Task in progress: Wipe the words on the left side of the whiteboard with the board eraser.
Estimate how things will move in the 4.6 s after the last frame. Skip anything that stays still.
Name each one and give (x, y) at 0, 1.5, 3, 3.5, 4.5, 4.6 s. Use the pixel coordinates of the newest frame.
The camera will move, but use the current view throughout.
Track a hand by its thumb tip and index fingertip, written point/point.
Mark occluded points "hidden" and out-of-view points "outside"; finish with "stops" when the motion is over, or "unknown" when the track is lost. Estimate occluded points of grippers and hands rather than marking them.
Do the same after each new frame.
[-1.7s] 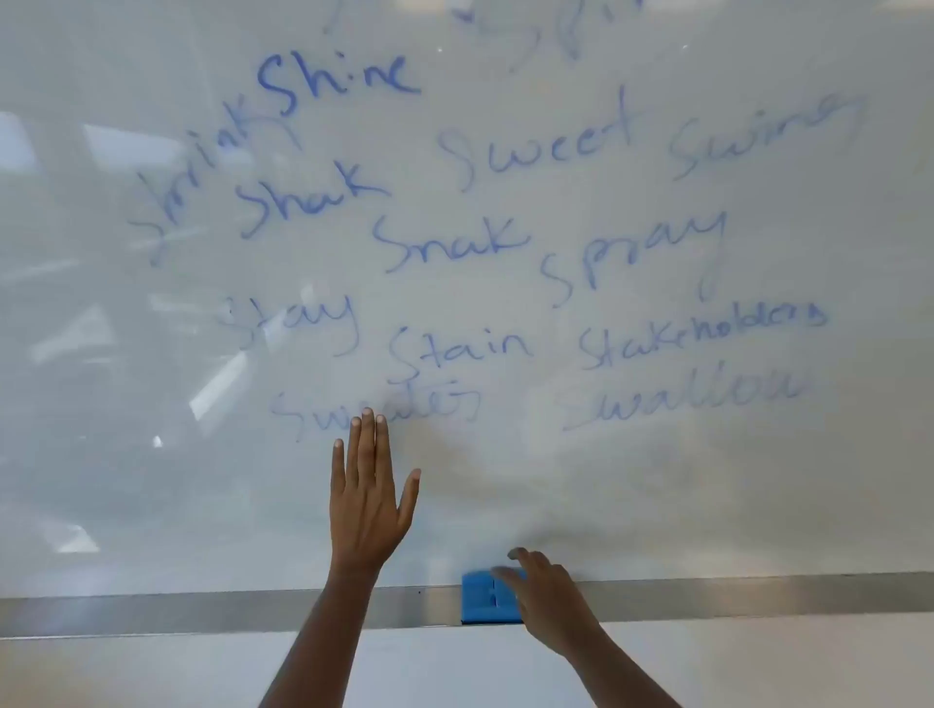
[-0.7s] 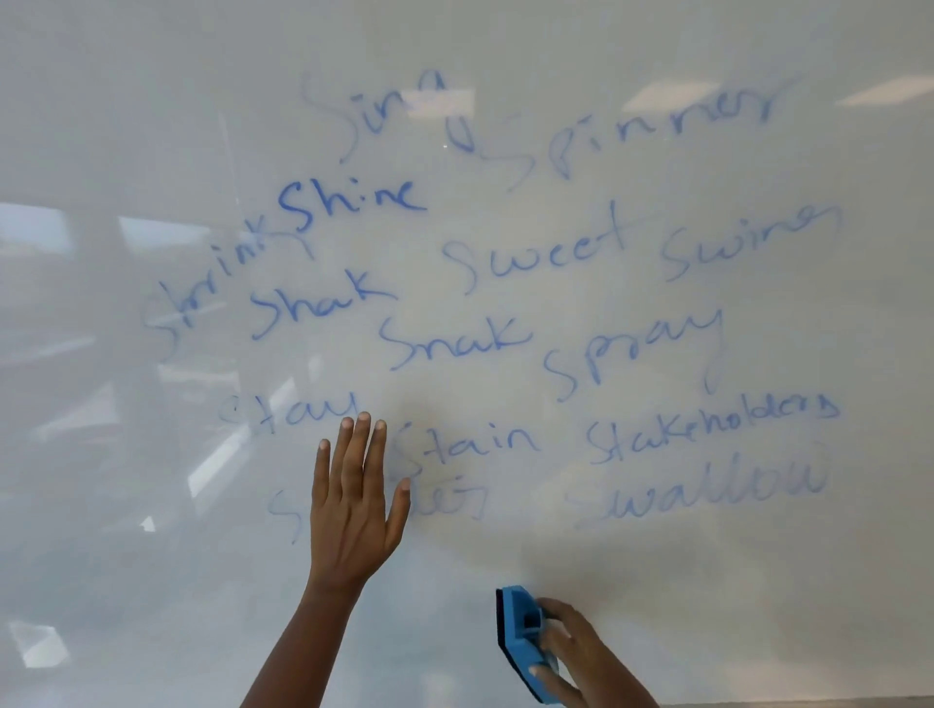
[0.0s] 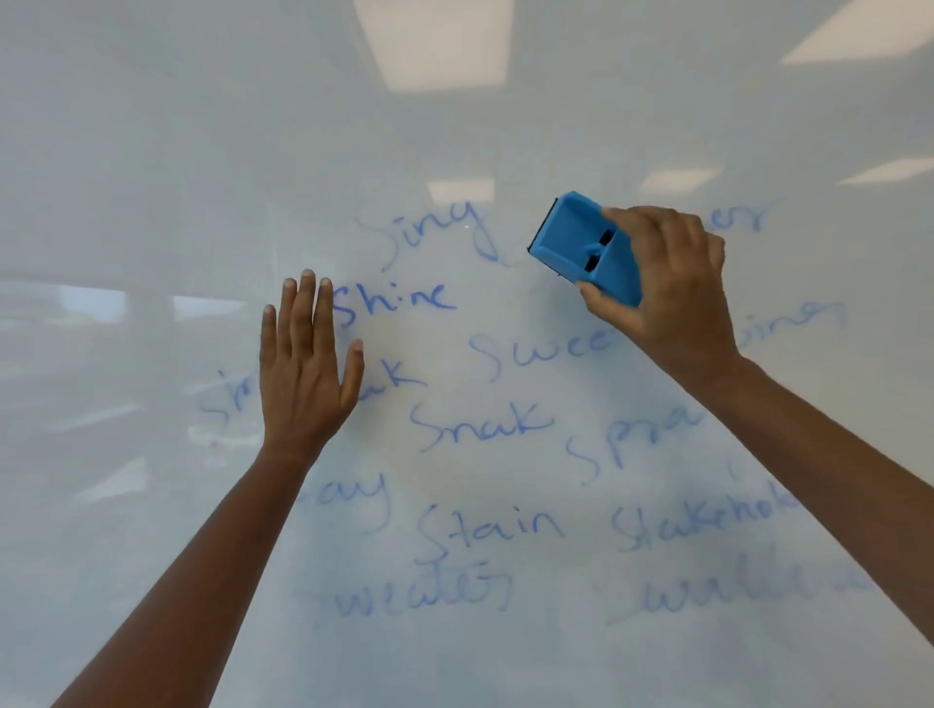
blue board eraser: (601, 260) (372, 297) (377, 223) (327, 301) (285, 505) (279, 479)
left hand: (354, 337)/(320, 283) (245, 276)/(239, 227) (187, 386)/(163, 340) (178, 422)/(150, 378) (161, 429)/(139, 388) (158, 430)/(137, 387)
right hand: (585, 277)/(615, 218) (380, 315)/(353, 275) (381, 250)/(374, 200) (342, 319)/(319, 290) (306, 513)/(269, 507) (304, 487)/(266, 478)

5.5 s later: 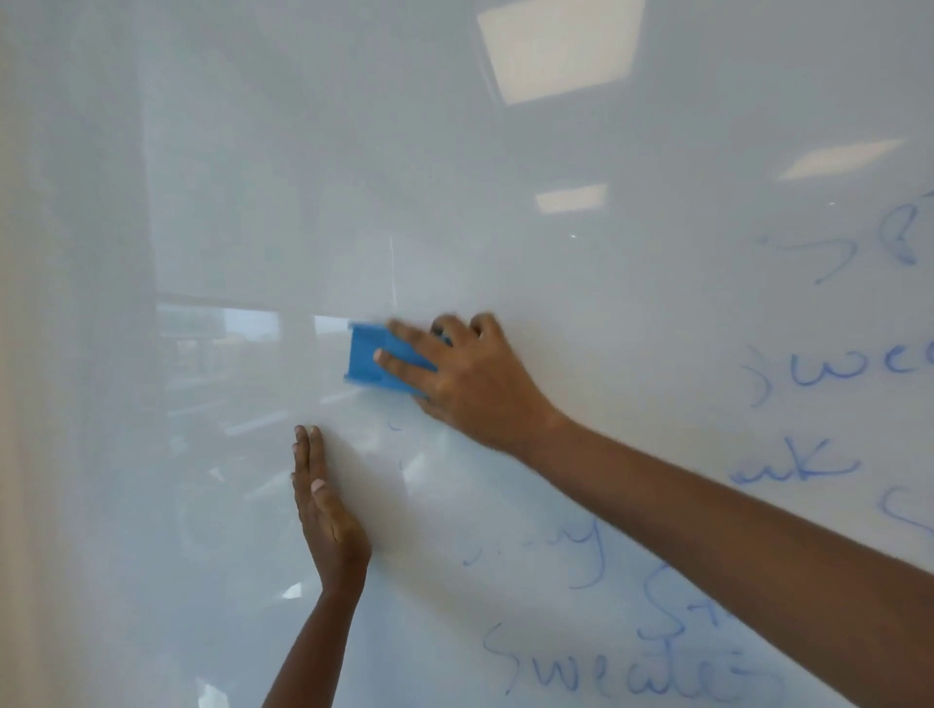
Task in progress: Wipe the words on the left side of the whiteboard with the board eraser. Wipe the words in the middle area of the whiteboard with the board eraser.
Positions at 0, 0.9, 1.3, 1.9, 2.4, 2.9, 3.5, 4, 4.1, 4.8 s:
blue board eraser: (409, 359) outside (552, 477) (701, 420) (669, 696) (627, 652) (792, 419) (862, 465) outside outside
left hand: (314, 475)/(308, 433) (428, 456)/(400, 405) (434, 457)/(403, 405) (449, 453)/(408, 404) (493, 437)/(465, 382) (479, 438)/(466, 382) (527, 438)/(500, 379) (565, 420)/(535, 359) (577, 409)/(545, 349) (613, 388)/(576, 326)
right hand: (418, 388)/(387, 360) outside/(496, 699) (562, 497)/(534, 471) (720, 448)/(692, 405) (691, 695)/(642, 694) (646, 652)/(602, 652) (803, 450)/(790, 389) (912, 477)/(845, 449) outside/(930, 256) outside

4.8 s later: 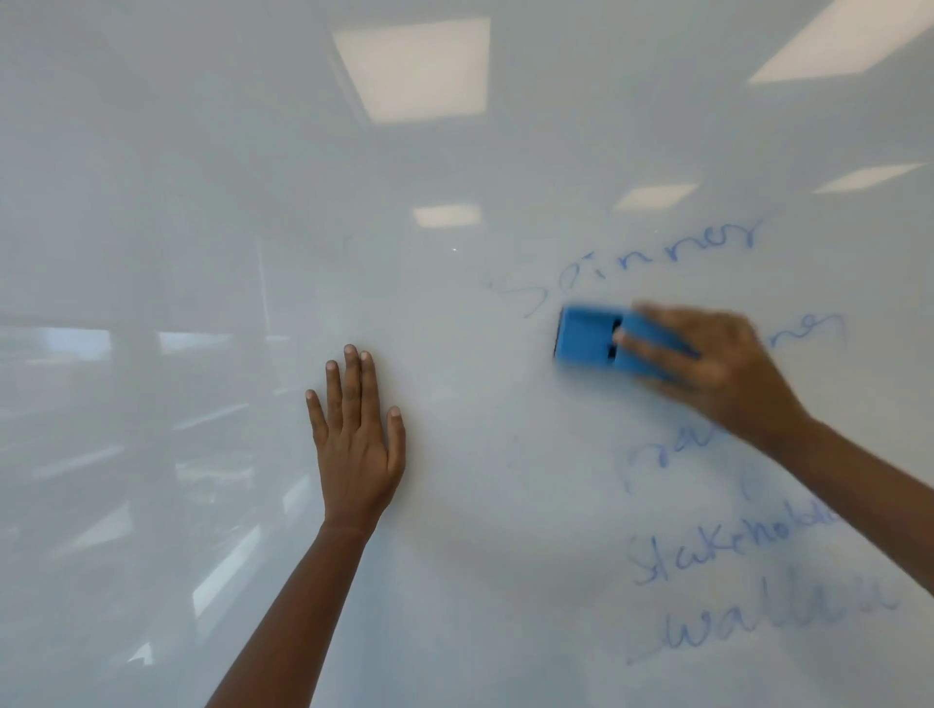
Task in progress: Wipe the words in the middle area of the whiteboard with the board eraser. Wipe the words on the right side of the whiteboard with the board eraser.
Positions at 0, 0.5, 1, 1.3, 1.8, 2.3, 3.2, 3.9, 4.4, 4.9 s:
blue board eraser: (626, 342) (632, 547) (569, 219) (523, 448) (415, 214) (597, 153) (653, 263) (572, 416) (886, 392) (558, 547)
left hand: (389, 404)/(358, 353) (392, 402)/(356, 352) (387, 397)/(356, 349) (385, 399)/(356, 350) (386, 399)/(342, 351) (395, 377)/(358, 328) (409, 375)/(368, 328) (435, 413)/(396, 365) (436, 414)/(398, 366) (437, 425)/(404, 375)
right hand: (642, 355)/(622, 323) (660, 536)/(615, 541) (563, 246)/(571, 192) (539, 447)/(509, 439) (410, 248)/(405, 180) (590, 192)/(603, 127) (660, 292)/(663, 243) (576, 443)/(571, 398) (857, 405)/(912, 372) (571, 561)/(548, 533)

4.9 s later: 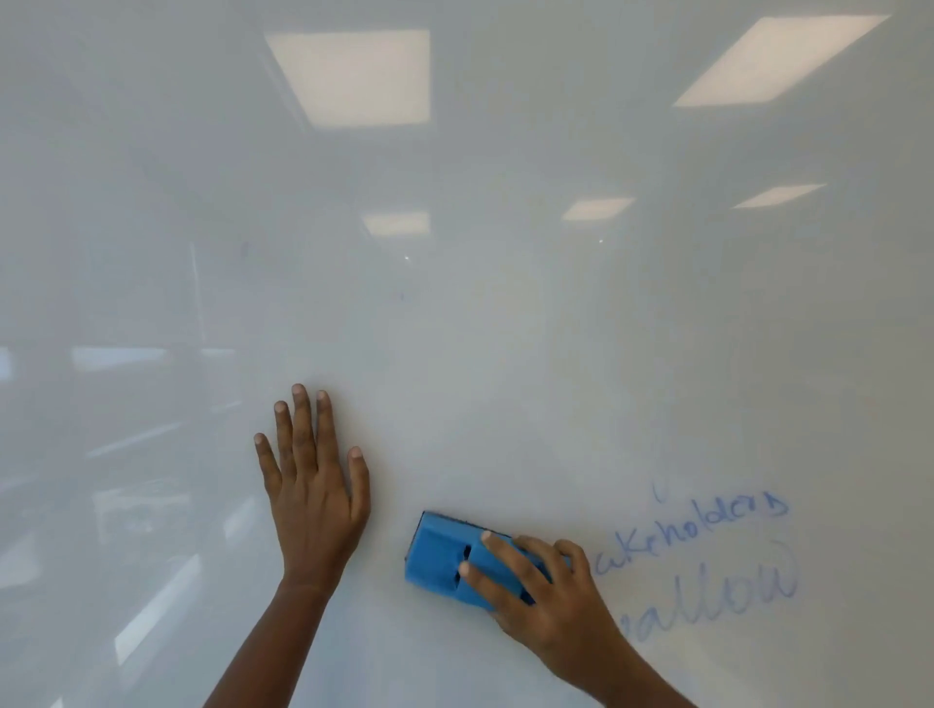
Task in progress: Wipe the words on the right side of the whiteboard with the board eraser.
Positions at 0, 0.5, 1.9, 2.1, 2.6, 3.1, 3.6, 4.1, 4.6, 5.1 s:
blue board eraser: (476, 563) (800, 450) (838, 588) (725, 605) (576, 703) (687, 485) (726, 616) (810, 540) (562, 381) (755, 291)
left hand: (349, 443)/(313, 391) (371, 481)/(341, 428) (381, 514)/(357, 457) (380, 515)/(356, 456) (379, 516)/(355, 457) (380, 514)/(355, 457) (380, 516)/(356, 458) (379, 516)/(354, 458) (380, 517)/(356, 459) (370, 475)/(352, 425)
right hand: (490, 576)/(465, 550) (785, 471)/(824, 434) (798, 591)/(858, 591) (700, 599)/(736, 604) outside (678, 512)/(695, 480) (754, 623)/(722, 591) (776, 544)/(839, 540) (571, 413)/(568, 366) (733, 296)/(786, 252)

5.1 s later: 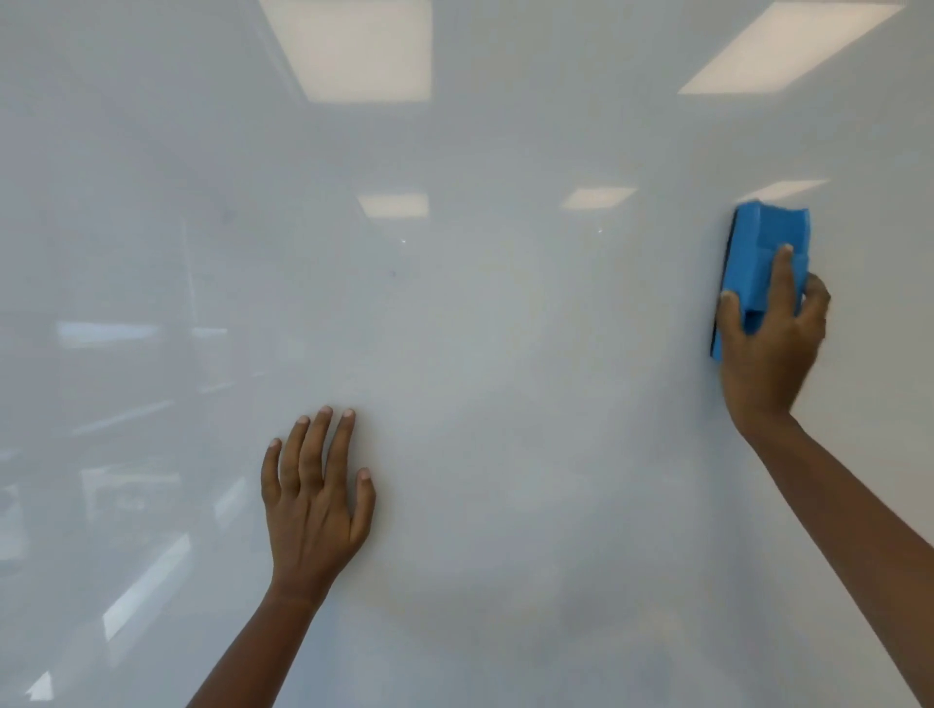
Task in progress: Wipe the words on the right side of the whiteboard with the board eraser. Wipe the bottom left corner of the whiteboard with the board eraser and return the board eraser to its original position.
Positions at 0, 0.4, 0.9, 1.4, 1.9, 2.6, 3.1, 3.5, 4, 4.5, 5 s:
blue board eraser: (762, 280) (431, 229) (595, 160) (370, 350) (285, 176) (264, 325) (384, 349) (71, 466) (443, 481) (206, 475) (403, 606)
left hand: (357, 460)/(339, 408) (355, 411)/(337, 350) (344, 410)/(316, 352) (383, 378)/(365, 308) (294, 221)/(251, 136) (306, 355)/(230, 313) (372, 390)/(350, 324) (134, 470)/(19, 477) (427, 513)/(429, 450) (236, 500)/(163, 466) (399, 624)/(381, 552)
right hand: (738, 285)/(796, 241) (439, 278)/(436, 207) (583, 200)/(622, 156) (392, 382)/(378, 340) (524, 278)/(516, 232) (528, 275)/(517, 230) (536, 276)/(519, 231) (537, 276)/(520, 231) (536, 277)/(519, 232) (531, 283)/(520, 236) (396, 590)/(382, 525)

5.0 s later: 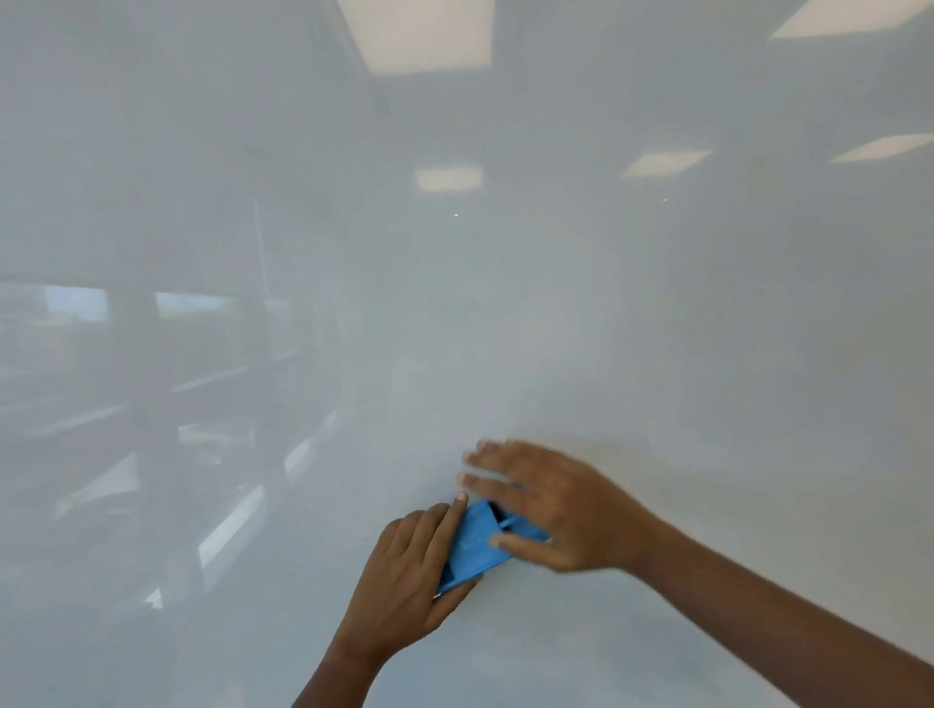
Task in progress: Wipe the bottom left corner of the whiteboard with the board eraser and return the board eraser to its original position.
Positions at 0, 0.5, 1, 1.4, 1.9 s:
blue board eraser: (486, 540) (560, 626) outside outside outside
left hand: (482, 556)/(463, 495) (516, 580)/(499, 525) (496, 638)/(496, 612) (469, 632)/(449, 584) (464, 625)/(437, 573)
right hand: (484, 524)/(467, 469) (569, 674)/(543, 579) outside outside outside

